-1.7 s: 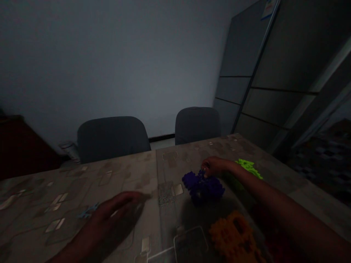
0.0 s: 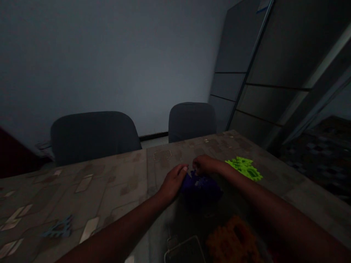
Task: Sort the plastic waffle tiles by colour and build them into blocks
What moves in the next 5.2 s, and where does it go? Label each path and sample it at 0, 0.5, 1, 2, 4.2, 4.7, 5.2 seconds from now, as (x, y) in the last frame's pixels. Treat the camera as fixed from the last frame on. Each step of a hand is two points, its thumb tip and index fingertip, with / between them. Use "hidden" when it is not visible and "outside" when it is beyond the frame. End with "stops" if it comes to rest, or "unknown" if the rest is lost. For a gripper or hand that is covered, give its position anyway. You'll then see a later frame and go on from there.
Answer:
small purple waffle tiles: (195, 174) (194, 175) (192, 164) (195, 168) (200, 168) (198, 163) (200, 167)
left hand: (187, 165)/(189, 167) (185, 168)/(187, 167) (194, 163)/(191, 163) (191, 163)/(187, 160) (198, 170)/(196, 164) (197, 159)/(194, 157) (202, 166)/(199, 163)
right hand: (198, 175)/(194, 170) (193, 173)/(195, 171) (196, 164)/(192, 162) unknown

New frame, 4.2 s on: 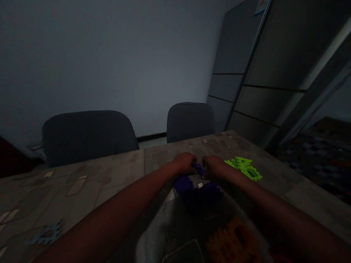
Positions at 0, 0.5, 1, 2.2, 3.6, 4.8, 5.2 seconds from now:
left hand: (197, 170)/(195, 164) (197, 159)/(193, 157) (202, 167)/(198, 164) (199, 170)/(198, 162) (197, 166)/(196, 161) (193, 163)/(191, 162) (191, 161)/(190, 161)

